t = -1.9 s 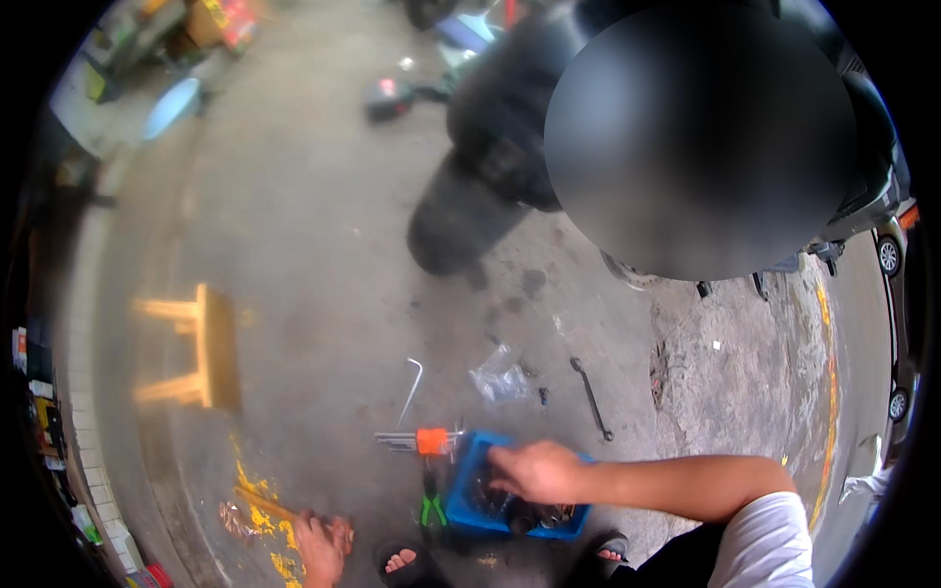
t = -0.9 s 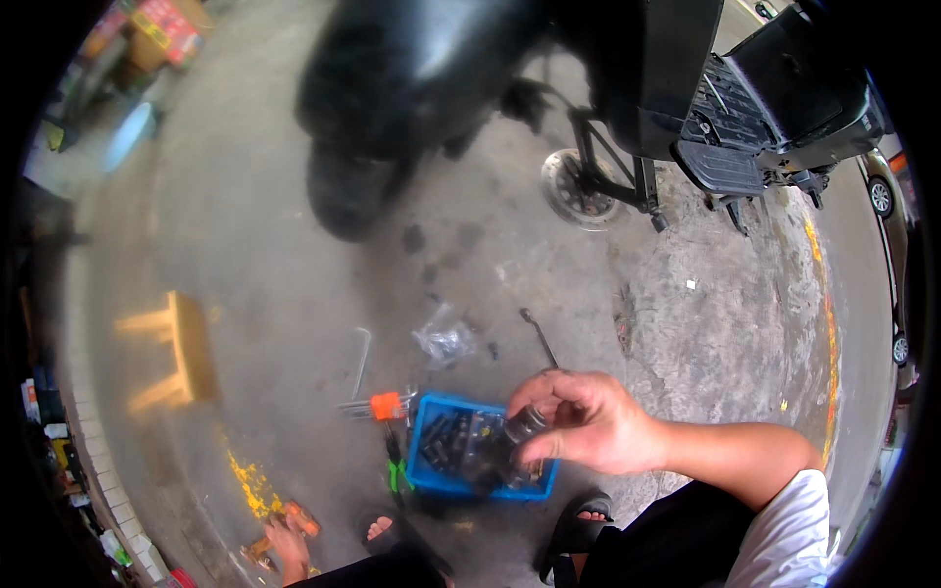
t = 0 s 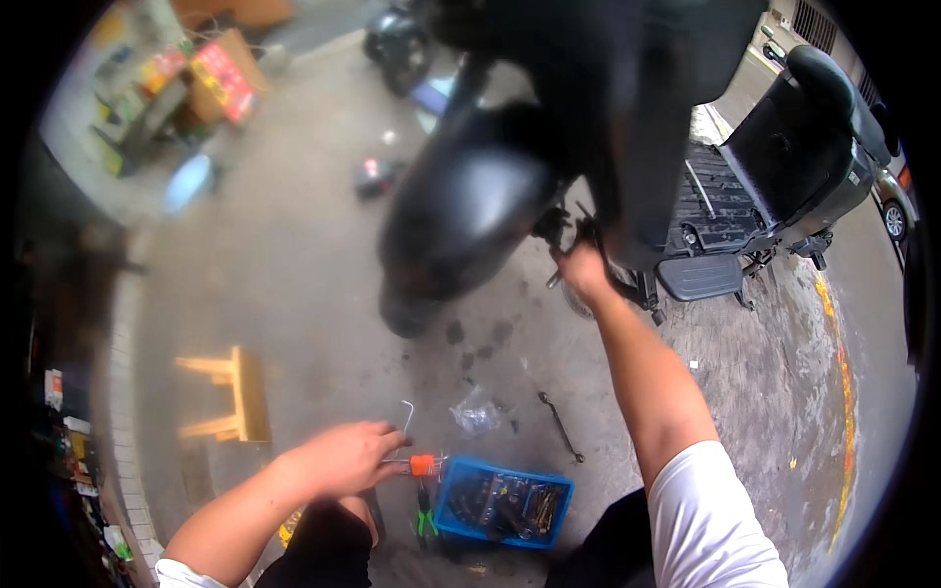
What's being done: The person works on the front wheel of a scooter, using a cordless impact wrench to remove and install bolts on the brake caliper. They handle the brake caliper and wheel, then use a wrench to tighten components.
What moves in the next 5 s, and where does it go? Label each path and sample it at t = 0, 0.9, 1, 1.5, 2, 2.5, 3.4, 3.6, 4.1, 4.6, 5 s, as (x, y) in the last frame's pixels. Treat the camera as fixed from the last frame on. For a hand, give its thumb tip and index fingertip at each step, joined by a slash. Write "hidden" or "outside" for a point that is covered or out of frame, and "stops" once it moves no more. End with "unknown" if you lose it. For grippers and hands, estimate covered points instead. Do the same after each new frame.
green cordless impact wrench: (382, 175) (382, 175) (382, 175) (382, 175) (382, 175) (382, 175) (382, 175) (382, 175) (366, 136) (359, 135) (339, 161)
black brake caliper: (551, 226) (553, 271) (550, 282) (535, 291) (533, 290) (545, 286) (547, 363) (548, 383) (527, 332) (525, 334) (512, 315)
long metal socket: (556, 278) (558, 340) (596, 334) (571, 267) (560, 267) (579, 291) hidden hidden hidden hidden hidden
black impact socket: hidden hidden hidden hidden hidden hidden (451, 180) (451, 180) (451, 178) (445, 169) (419, 196)
black brake hose: hidden (572, 207) (572, 207) hidden hidden hidden hidden hidden (565, 278) (582, 271) (563, 264)
left hand: (401, 468)/(402, 443) (540, 245)/(552, 252) (532, 244)/(550, 258) (517, 248)/(537, 265) (520, 250)/(536, 264) (529, 260)/(538, 269) (401, 182)/(400, 157) (397, 191)/(401, 168) (393, 193)/(386, 160) (387, 203)/(377, 167) (362, 243)/(346, 205)
right hand: (555, 253)/(581, 223) (571, 289)/(574, 288) (619, 299)/(611, 302) (602, 273)/(602, 265) (590, 277)/(592, 269) (586, 285)/(574, 297) (592, 352)/(585, 348) (585, 342)/(573, 348) (564, 340)/(542, 351) (556, 342)/(545, 346) (540, 325)/(524, 342)

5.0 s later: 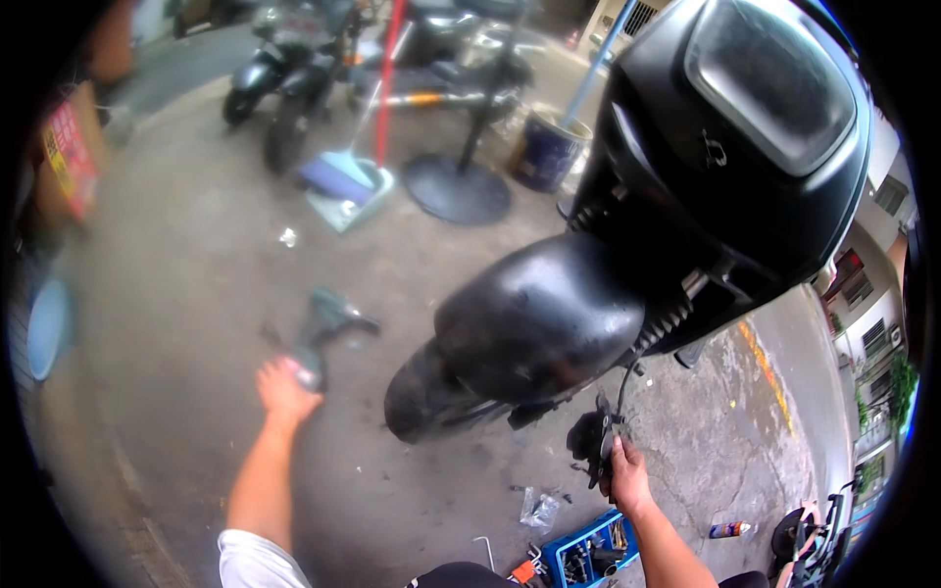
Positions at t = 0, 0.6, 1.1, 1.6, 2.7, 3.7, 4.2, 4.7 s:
green cordless impact wrench: (321, 332) (400, 534) (402, 535) (446, 543) (537, 569) (586, 530) (580, 547) (594, 558)
black brake caliper: (594, 440) (604, 432) (588, 388) (589, 379) (606, 369) stops
long metal socket: hidden hidden hidden hidden hidden hidden (514, 543) (493, 543)
black impact socket: (369, 326) (433, 505) (429, 508) (470, 535) hidden hidden hidden hidden
black brake hose: (623, 385) (609, 352) (592, 330) (576, 310) hidden hidden hidden hidden
left hand: (320, 402)/(275, 357) outside/(347, 569) (398, 526)/(356, 502) (418, 547)/(398, 533) (498, 587)/(481, 566) (495, 524)/(488, 517) (507, 545)/(507, 536) (504, 552)/(495, 539)
right hand: (617, 436)/(599, 451) (605, 428)/(591, 425) (583, 388)/(569, 379) (582, 376)/(573, 367) (602, 559)/(605, 544) (545, 567)/(526, 549) (548, 578)/(536, 562) (559, 584)/(544, 562)

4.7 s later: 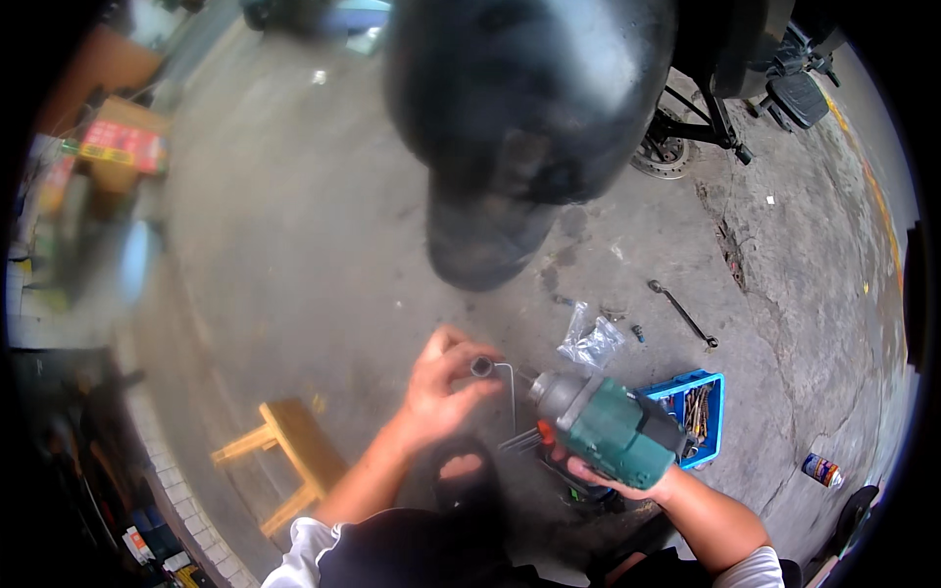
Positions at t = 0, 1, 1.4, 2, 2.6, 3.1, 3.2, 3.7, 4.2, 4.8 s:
green cordless impact wrench: (606, 437) (606, 449) (602, 471) (615, 455) (705, 471) (735, 459) (765, 438) (766, 292) (755, 304) (766, 306)
black brake caliper: (640, 86) (640, 86) (640, 86) (640, 86) (640, 86) (593, 155) (604, 162) (576, 146) (563, 133) (557, 127)
long metal socket: (481, 367) (485, 414) (485, 444) (506, 387) (651, 397) (676, 364) (707, 318) (661, 145) (640, 145) (637, 144)
black brake hose: hidden hidden hidden hidden hidden (585, 61) (617, 74) (639, 58) stops
left hand: (496, 386)/(485, 362) (492, 438)/(500, 395) (484, 460)/(495, 425) (514, 441)/(553, 324) (517, 261)/(488, 215) (595, 178)/(577, 142) (614, 186)/(593, 142) (593, 183)/(563, 124) (583, 177)/(542, 122) (588, 172)/(544, 114)
right hand: (560, 464)/(549, 419) (570, 489)/(552, 470) (566, 512)/(544, 503) (582, 494)/(578, 471) (699, 502)/(696, 486) (717, 502)/(714, 473) (742, 472)/(733, 462) (760, 268)/(723, 265) (728, 298)/(714, 286) (724, 296)/(714, 275)

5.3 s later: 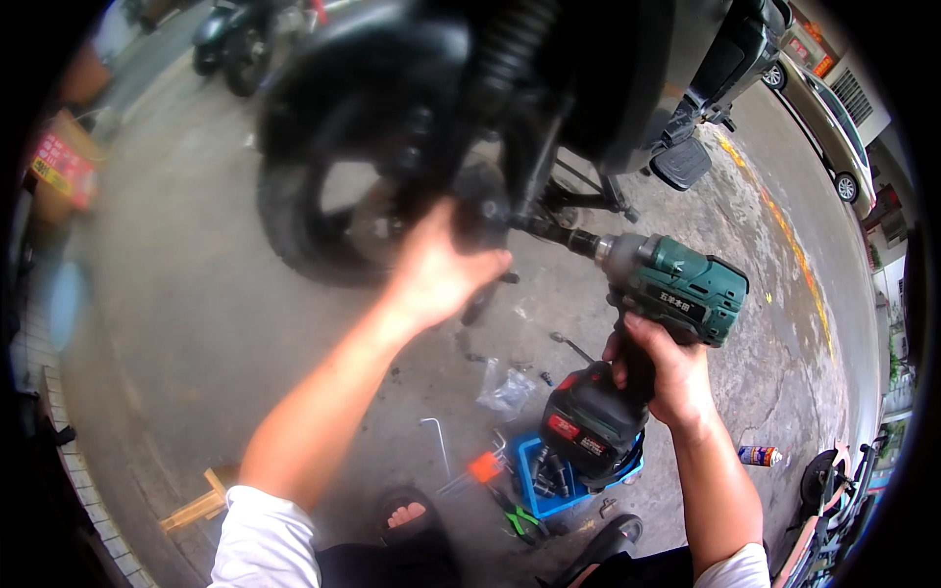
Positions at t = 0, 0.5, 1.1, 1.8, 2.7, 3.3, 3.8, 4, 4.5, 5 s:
green cordless impact wrench: (647, 326) (644, 331) (645, 326) (658, 326) (631, 348) (678, 331) stops
black brake caliper: (482, 223) (483, 224) (483, 221) (494, 222) (516, 241) (502, 251) (436, 357) (426, 359) (417, 377) (376, 291)
long metal socket: (547, 229) (547, 233) (544, 227) (557, 229) (597, 300) stops
black brake hose: (541, 154) (540, 158) (540, 156) (545, 161) (560, 158) (556, 153) (558, 114) (574, 75) (581, 74) (590, 78)
left hand: (495, 253)/(460, 207) (502, 257)/(474, 207) (492, 251)/(462, 211) (516, 253)/(485, 211) (536, 245)/(518, 219) (522, 253)/(482, 220) (455, 368)/(432, 344) (446, 375)/(429, 351) (438, 389)/(415, 366) (398, 327)/(378, 262)
right hand: (627, 318)/(619, 314) (625, 321)/(612, 322) (623, 320)/(611, 319) (639, 320)/(620, 305) (634, 349)/(630, 337) (574, 226)/(567, 201) (572, 140)/(572, 122) (569, 85)/(579, 80) (576, 82)/(576, 82) (584, 81)/(589, 87)

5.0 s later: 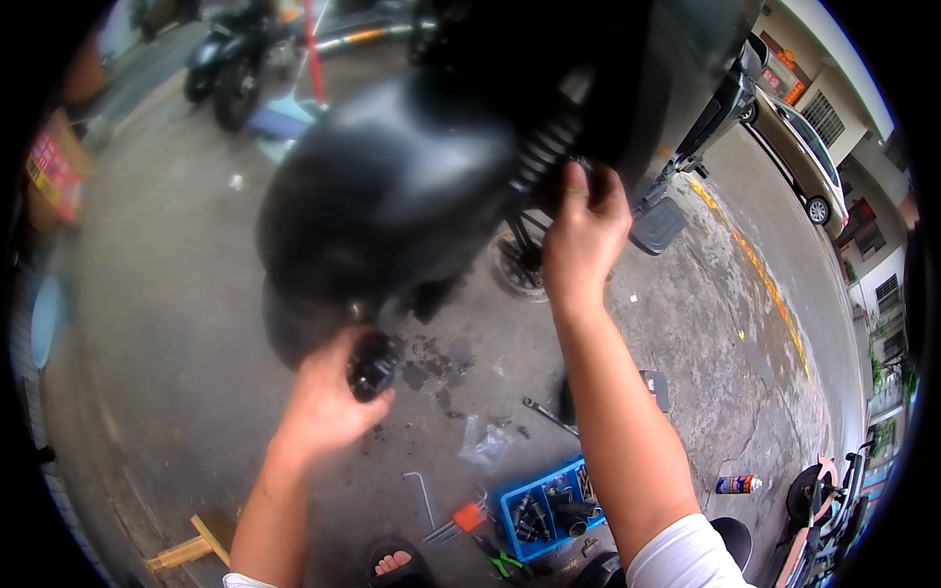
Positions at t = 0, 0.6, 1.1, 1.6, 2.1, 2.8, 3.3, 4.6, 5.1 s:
black brake caliper: (370, 366) (315, 321) (318, 326) (319, 338) (321, 343) (300, 334) (280, 325) (278, 311) (282, 323)
scooter front wheel with black fender: (379, 220) (375, 224) (380, 229) (378, 234) (382, 234) (397, 227) stops
black brake hose: (579, 165) hidden hidden hidden (550, 200) stops
left hand: (388, 395)/(368, 332) (327, 342)/(300, 289) (327, 348)/(299, 295) (332, 359)/(303, 301) (339, 365)/(308, 306) (309, 355)/(288, 293) (295, 343)/(278, 281) (284, 326)/(282, 272) (291, 344)/(282, 282)
right hand: (571, 160)/(575, 164) (543, 124)/(540, 152) (542, 150)/(533, 145) (571, 201)/(566, 182) (531, 326)/(525, 314) (541, 374)/(535, 363) (540, 383)/(532, 373) (548, 396)/(540, 386) (545, 399)/(538, 389)

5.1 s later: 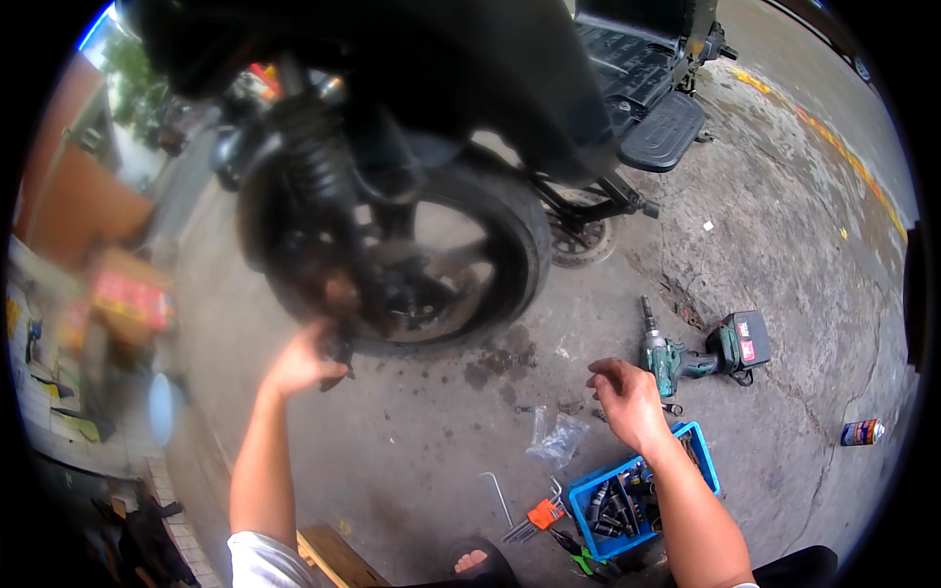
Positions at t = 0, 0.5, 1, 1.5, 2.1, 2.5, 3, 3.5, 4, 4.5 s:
black brake caliper: (337, 357) (355, 385) (386, 410) (432, 459) (498, 475) (505, 476) (500, 458) (485, 440) (497, 444) (497, 444)
scooter front wheel with black fender: (390, 243) (376, 287) stops
left hand: (345, 373)/(331, 322) (360, 398)/(354, 353) (393, 424)/(396, 370) (406, 467)/(462, 415) (521, 496)/(492, 438) (515, 497)/(510, 449) (479, 475)/(482, 456) (403, 463)/(443, 444) (413, 466)/(421, 458) (329, 509)/(305, 495)
right hand: (603, 381)/(595, 369) (594, 385)/(588, 375) (579, 392)/(572, 384) (552, 401)/(548, 388) (521, 483)/(522, 457) (526, 498)/(533, 451) (509, 481)/(524, 443) (510, 460)/(512, 434) (511, 486)/(502, 451) (685, 513)/(684, 450)

